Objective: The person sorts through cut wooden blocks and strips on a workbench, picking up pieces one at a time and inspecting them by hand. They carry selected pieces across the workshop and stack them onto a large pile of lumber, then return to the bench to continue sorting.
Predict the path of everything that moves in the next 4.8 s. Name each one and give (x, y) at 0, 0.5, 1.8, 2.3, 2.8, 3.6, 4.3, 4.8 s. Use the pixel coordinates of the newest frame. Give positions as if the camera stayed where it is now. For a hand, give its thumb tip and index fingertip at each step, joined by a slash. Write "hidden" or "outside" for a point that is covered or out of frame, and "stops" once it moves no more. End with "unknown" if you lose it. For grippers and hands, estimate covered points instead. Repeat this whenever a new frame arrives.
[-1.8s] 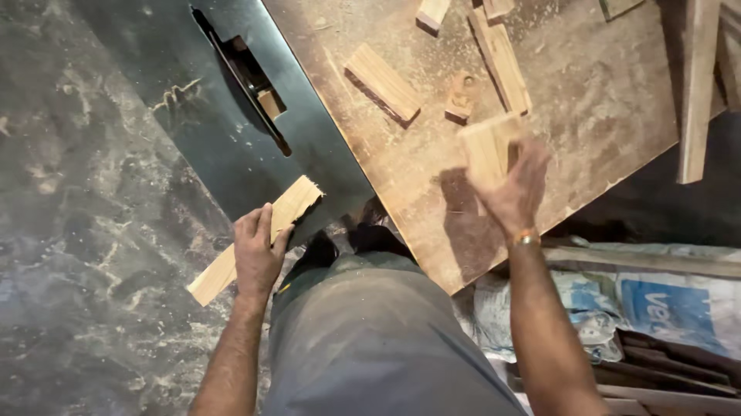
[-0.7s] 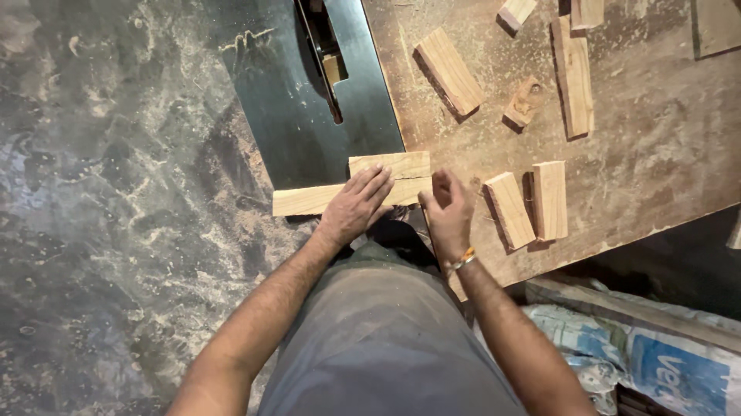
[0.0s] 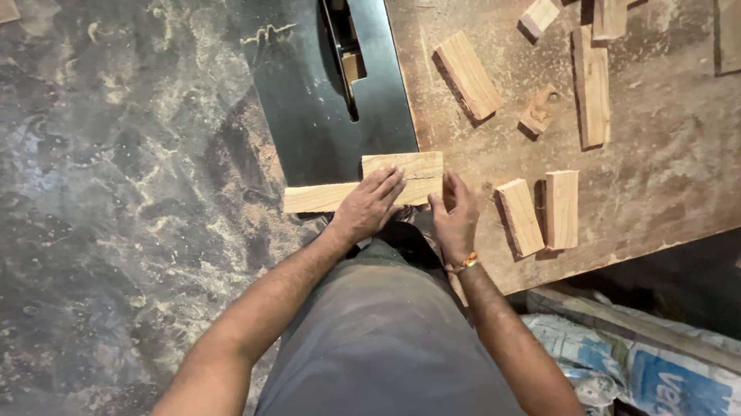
pale wooden strip: (347, 196) (345, 189) (315, 81) (310, 130) (324, 168) (393, 204) (388, 206) (394, 203)
yellowish wooden block: (403, 165) (399, 155) (371, 38) outside outside outside outside (470, 56)
sawn pale wooden block: hidden hidden hidden (374, 21) (382, 27) (511, 203) (538, 197) (538, 197)
left hand: (400, 209)/(406, 177) (391, 204)/(385, 171) (291, 102)/(276, 62) (305, 150)/(291, 117) (322, 188)/(305, 160) (381, 220)/(379, 189) (376, 226)/(371, 196) (382, 222)/(376, 192)
right hand: (428, 193)/(452, 163) (410, 195)/(391, 154) (381, 79)/(347, 29) (399, 54)/(390, 0) (385, 49)/(398, 23) (496, 222)/(516, 213) (429, 27)/outside (463, 91)/(472, 71)

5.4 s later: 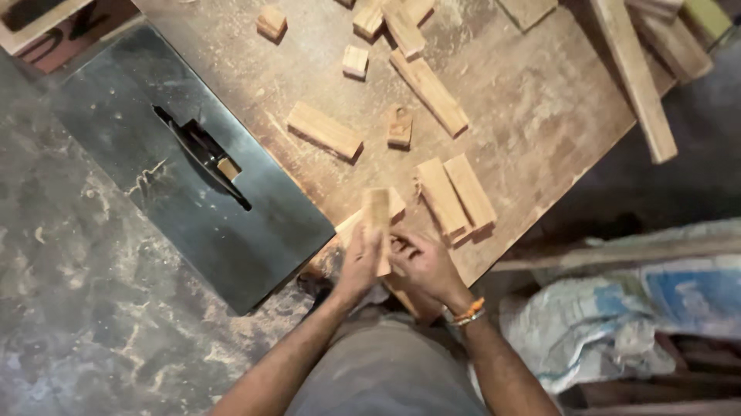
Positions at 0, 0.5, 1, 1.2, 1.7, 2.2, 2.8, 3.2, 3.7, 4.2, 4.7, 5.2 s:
yellowish wooden block: (377, 229) (384, 267) (302, 262) (268, 249) (258, 251) (266, 250) (260, 242) (245, 267) (249, 282) (250, 256) (236, 243) (227, 252)
rough-ended wooden block: (325, 131) (327, 125) (369, 201) (351, 241) (286, 246) (293, 243) (312, 247) (313, 255) (251, 252) (250, 287) (254, 284) (248, 285)
left hand: (378, 231)/(377, 215) (392, 269)/(383, 256) (318, 273)/(289, 269) (285, 261)/(254, 252) (260, 269)/(244, 241) (285, 295)/(254, 251) (275, 252)/(242, 243) (230, 268)/(195, 254) (227, 277)/(197, 264) (208, 264)/(197, 258) (207, 288)/(199, 263) (227, 289)/(210, 288)
right hand: (392, 258)/(393, 233) (340, 151)/(335, 120) (375, 200)/(368, 210) (367, 240)/(350, 250) (294, 251)/(283, 227) (292, 249)/(293, 220) (309, 259)/(314, 252) (313, 263)/(312, 248) (258, 255)/(249, 241) (268, 300)/(246, 289) (266, 297)/(250, 291) (243, 313)/(209, 278)

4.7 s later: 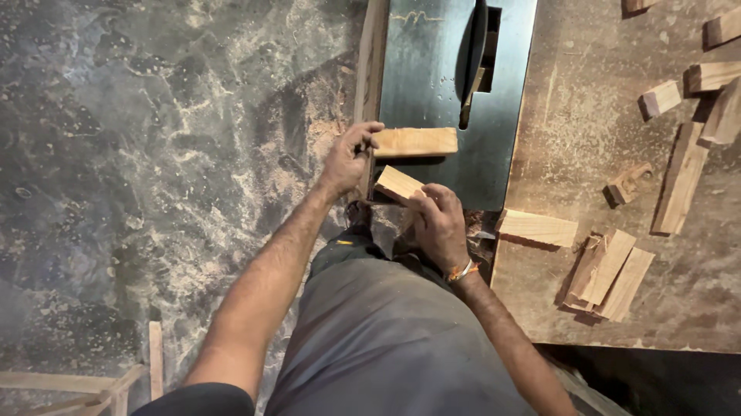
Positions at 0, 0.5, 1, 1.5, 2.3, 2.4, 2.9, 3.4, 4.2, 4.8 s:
yellowish wooden block: (415, 142) (415, 146) (411, 155) (409, 158) (406, 175) (395, 205) (506, 245) (553, 269) (549, 260) (608, 217)
rough-ended wooden block: (408, 190) (393, 183) (394, 179) (397, 181) (400, 190) (425, 208) (630, 278) (633, 280) (654, 287) (654, 287)
left hand: (365, 154)/(384, 132) (381, 171)/(365, 156) (382, 171)/(368, 160) (376, 170)/(367, 161) (358, 174)/(384, 168) (393, 184)/(414, 182) (515, 241)/(516, 233) (567, 275)/(558, 259) (564, 255)/(546, 241) (621, 232)/(607, 198)
right hand: (415, 211)/(415, 197) (385, 204)/(395, 156) (396, 187)/(385, 155) (397, 193)/(388, 156) (395, 212)/(417, 181) (433, 209)/(420, 192) (616, 280)/(642, 280) (601, 295)/(634, 282) outside outside

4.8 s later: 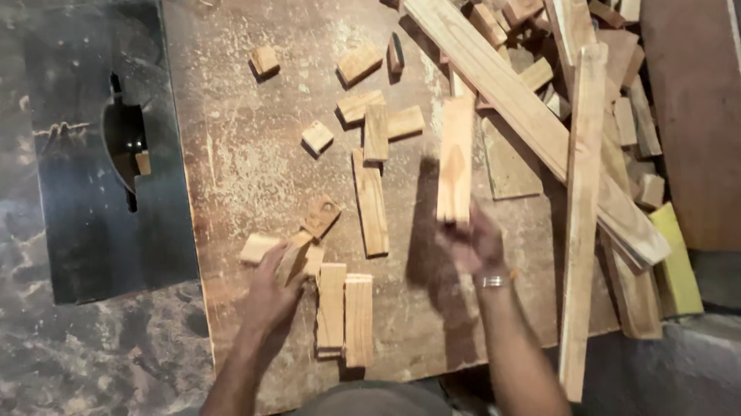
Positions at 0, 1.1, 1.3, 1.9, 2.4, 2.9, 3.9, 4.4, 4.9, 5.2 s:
yellowish wooden block: (289, 260) (107, 261) (107, 259) (109, 258) (110, 258) (108, 258) (100, 191) (98, 168) (87, 149) (72, 185)
greenish weathered wood piece: (455, 162) (113, 308) (112, 288) (113, 290) (112, 289) (117, 286) (116, 214) (112, 191) (96, 173) (83, 209)
small greenish offcut: hidden hidden hidden hidden hidden hidden hidden hidden (236, 160) (264, 190)
left hand: (309, 271)/(288, 242) (68, 276)/(73, 253) (95, 277)/(85, 265) (98, 274)/(89, 268) (94, 274)/(87, 271) (112, 304)/(101, 254) (110, 235)/(93, 186) (108, 211)/(88, 160) (103, 192)/(79, 139) (88, 235)/(61, 172)
right hand: (475, 201)/(449, 188) (139, 314)/(123, 288) (121, 308)/(109, 273) (136, 303)/(105, 267) (132, 297)/(102, 267) (127, 297)/(107, 273) (175, 221)/(164, 197) (173, 197)/(159, 173) (171, 170)/(161, 145) (204, 208)/(196, 182)

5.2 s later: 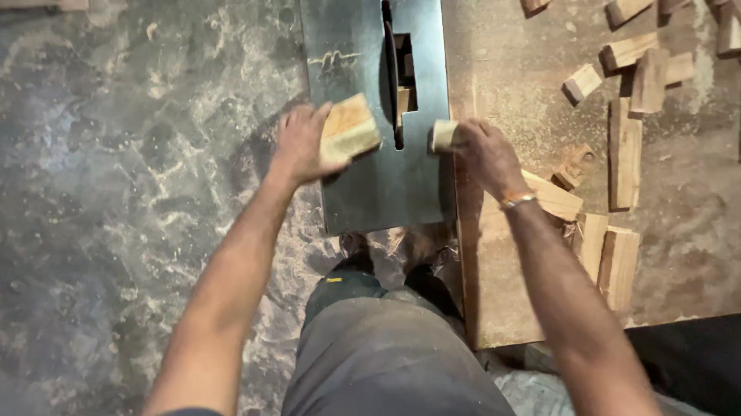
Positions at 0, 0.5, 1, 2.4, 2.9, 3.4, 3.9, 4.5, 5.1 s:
yellowish wooden block: (340, 118) (416, 221) (503, 264) (588, 256) (573, 235) (566, 228) (569, 226) (562, 218) (553, 211)
sawn pale wooden block: (591, 248) (591, 248) (591, 248) (637, 247) (671, 261) stops
rough-ended wooden block: (619, 268) (619, 268) (619, 268) (662, 240) (694, 245) stops
short wooden block: hidden hidden hidden (626, 237) (633, 223) stops
greenish weathered wood piece: (350, 142) (430, 233) hidden hidden hidden hidden hidden hidden hidden
small greenish offcut: (449, 136) hidden hidden (669, 6) stops
left hand: (345, 168)/(329, 104) (422, 237)/(403, 205) (504, 279)/(488, 250) (582, 271)/(563, 255) (563, 252)/(553, 246) (555, 245)/(544, 240) (558, 240)/(547, 231) (555, 238)/(539, 229) (546, 231)/(531, 221)
right hand: (460, 149)/(459, 122) (421, 253)/(413, 242) (579, 281)/(598, 272) (619, 267)/(661, 225) outside (737, 212)/outside outside outside outside

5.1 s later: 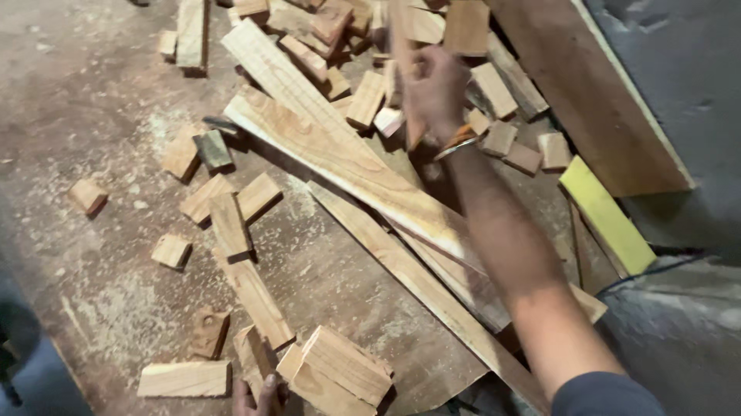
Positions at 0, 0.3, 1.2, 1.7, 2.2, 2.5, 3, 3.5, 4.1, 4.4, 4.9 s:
yellowish wooden block: (254, 362) (239, 366) (234, 377) outside outside outside outside outside stops
reddish plywood sheet: (404, 64) (346, 98) (342, 102) (342, 102) hidden hidden hidden hidden hidden hidden hidden
smooth pale wooden block: hidden (438, 91) (417, 118) (283, 353) outside outside outside outside outside outside outside
left hand: (271, 375)/(262, 364) (263, 368)/(255, 358) (252, 385)/(246, 372) outside outside outside outside outside outside outside outside
right hand: (405, 76)/(411, 62) (396, 82)/(396, 78) (444, 148)/(409, 143) (297, 366)/(282, 332) outside outside outside outside outside outside outside

